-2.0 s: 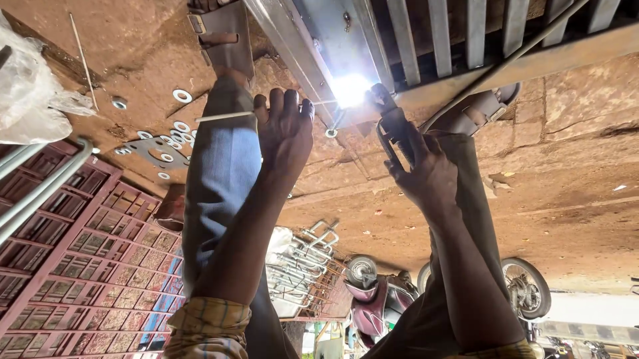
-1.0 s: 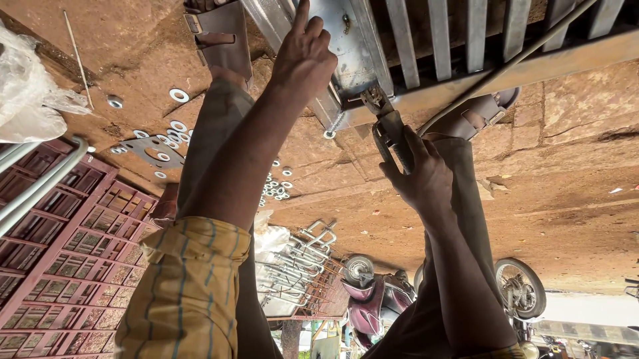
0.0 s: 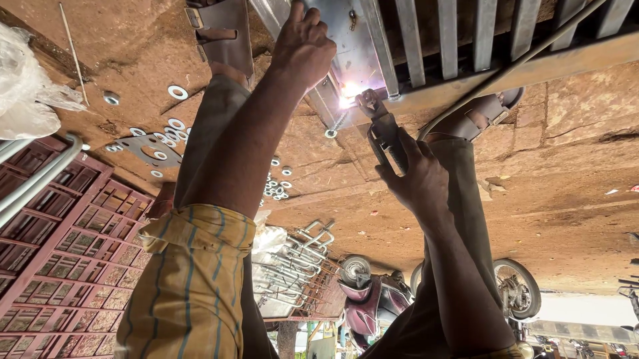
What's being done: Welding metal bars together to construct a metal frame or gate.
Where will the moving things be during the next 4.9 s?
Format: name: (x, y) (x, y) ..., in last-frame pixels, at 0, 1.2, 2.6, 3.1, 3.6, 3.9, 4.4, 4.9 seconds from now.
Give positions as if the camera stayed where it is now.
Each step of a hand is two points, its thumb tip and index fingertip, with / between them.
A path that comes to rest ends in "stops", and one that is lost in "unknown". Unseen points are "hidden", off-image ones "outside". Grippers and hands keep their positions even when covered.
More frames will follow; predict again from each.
right hand: (379, 169)/(401, 129) (383, 162)/(410, 125) (381, 157)/(407, 121) (380, 157)/(407, 122) (378, 162)/(401, 125) (377, 162)/(399, 125) (380, 155)/(405, 121) (379, 156)/(404, 121)

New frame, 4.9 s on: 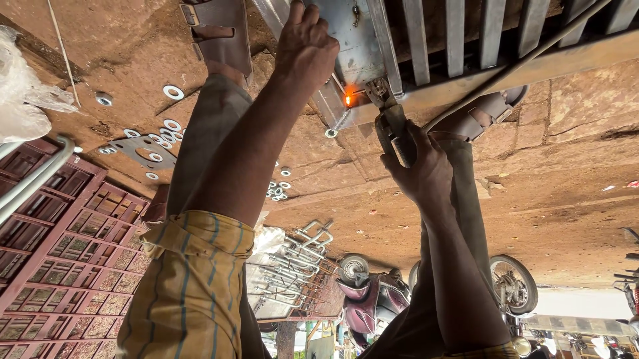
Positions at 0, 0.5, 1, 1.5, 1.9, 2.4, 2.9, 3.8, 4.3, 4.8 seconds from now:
black welding electrode holder with cable: (393, 123) (389, 125) (385, 126) (412, 140) (384, 119) (414, 122) (381, 124) (376, 119) stops
thin welding rod: (316, 46) (322, 48) (322, 48) (252, 48) (223, 113) (185, 86) (230, 89) (295, 95) (295, 99) (295, 100)
left hand: (320, 57)/(314, 54) (321, 55)/(319, 53) (324, 55)/(322, 50) (286, 67)/(292, 69) (250, 105)/(252, 91) (188, 90)/(191, 78) (238, 90)/(237, 61) (290, 104)/(281, 100) stops
right hand: (384, 159)/(410, 123) (381, 161)/(406, 125) (382, 165)/(399, 124) (410, 154)/(417, 128) (382, 158)/(413, 111) (407, 157)/(424, 112) (382, 166)/(397, 118) (378, 165)/(393, 115) stops

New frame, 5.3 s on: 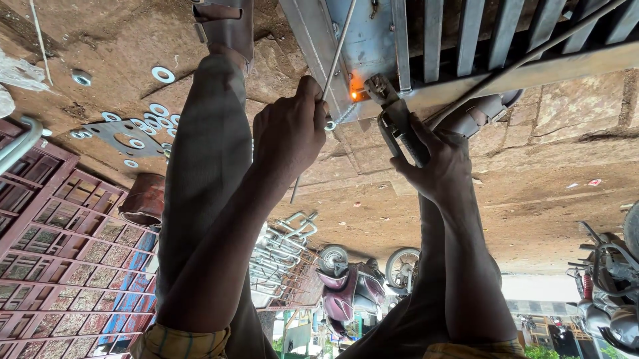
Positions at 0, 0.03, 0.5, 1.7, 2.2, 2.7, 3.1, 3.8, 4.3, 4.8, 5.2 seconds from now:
thin welding rod: (324, 96) (325, 96) (325, 97) (286, 102) (296, 102) (302, 105) (301, 105) (277, 91) (259, 85) stops
left hand: (323, 103)/(313, 98) (322, 103)/(313, 98) (324, 104)/(314, 96) (312, 116)/(311, 107) (319, 115)/(315, 110) (326, 116)/(320, 115) (330, 113)/(327, 108) (310, 92)/(306, 85) (294, 90)/(293, 74) (298, 90)/(295, 73) (291, 88)/(291, 75)

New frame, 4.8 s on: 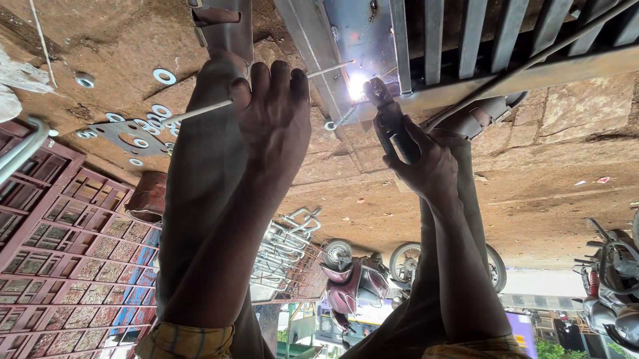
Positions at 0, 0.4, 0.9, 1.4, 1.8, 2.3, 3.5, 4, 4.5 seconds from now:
thin welding rod: (260, 94) (258, 91) (256, 91) (259, 93) (260, 94) (273, 93) (338, 40) (338, 40) (299, 31)
left hand: (295, 98)/(291, 80) (288, 96)/(287, 83) (289, 97)/(289, 82) (297, 101)/(295, 85) (295, 99)/(294, 86) (308, 101)/(304, 92) (333, 67)/(324, 63) (336, 63)/(334, 59) (339, 50)/(331, 50)
right hand: (387, 159)/(405, 115) (389, 157)/(410, 114) (388, 158)/(407, 116) (387, 158)/(404, 117) (390, 157)/(414, 115) (394, 159)/(415, 115) (393, 165)/(413, 121) (392, 164)/(409, 120) (395, 158)/(418, 117)

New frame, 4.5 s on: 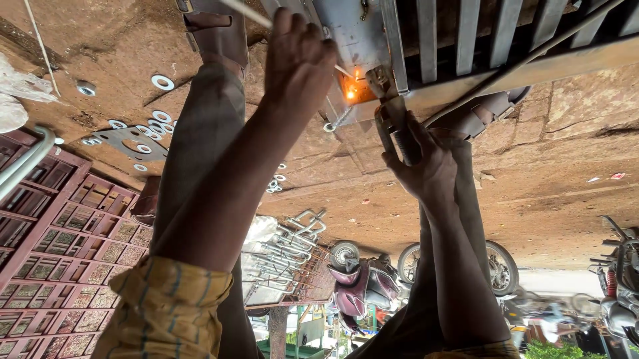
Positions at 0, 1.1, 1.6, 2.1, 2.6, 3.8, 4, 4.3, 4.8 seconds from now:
black welding electrode holder with cable: (394, 115) (382, 115) (387, 111) (384, 118) (382, 118) (382, 119) (382, 119) (390, 113) (384, 118)
thin welding rod: (284, 30) (289, 108) (284, 97) (284, 96) (285, 97) (276, 103) (276, 104) (269, 104) (258, 105)
left hand: (325, 48)/(317, 48) (284, 128)/(289, 103) (277, 120)/(281, 90) (276, 120)/(280, 86) (280, 119)/(284, 87) (276, 128)/(281, 95) (276, 127)/(281, 96) (272, 121)/(279, 92) (267, 115)/(273, 88)
right hand: (387, 156)/(409, 113) (378, 155)/(394, 111) (382, 155)/(403, 110) (382, 159)/(400, 114) (380, 158)/(397, 113) (381, 159)/(395, 113) (380, 158)/(395, 113) (386, 157)/(407, 112) (383, 160)/(401, 114)

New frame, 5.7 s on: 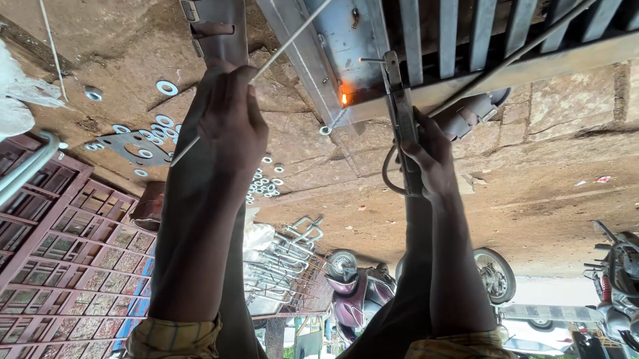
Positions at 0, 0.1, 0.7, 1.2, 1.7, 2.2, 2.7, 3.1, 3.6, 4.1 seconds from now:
black welding electrode holder with cable: (401, 120) (411, 147) (526, 274) outside (620, 302) outside outside outside outside outside
thin welding rod: (251, 83) (251, 95) (373, 240) outside outside outside outside outside outside outside
left hand: (249, 95)/(254, 75) (244, 105)/(245, 91) (387, 241)/(379, 224) outside outside outside outside outside outside outside
right hand: (399, 147)/(410, 114) (425, 162)/(414, 142) (545, 307)/(499, 262) outside (607, 308)/(627, 287) outside outside outside outside outside

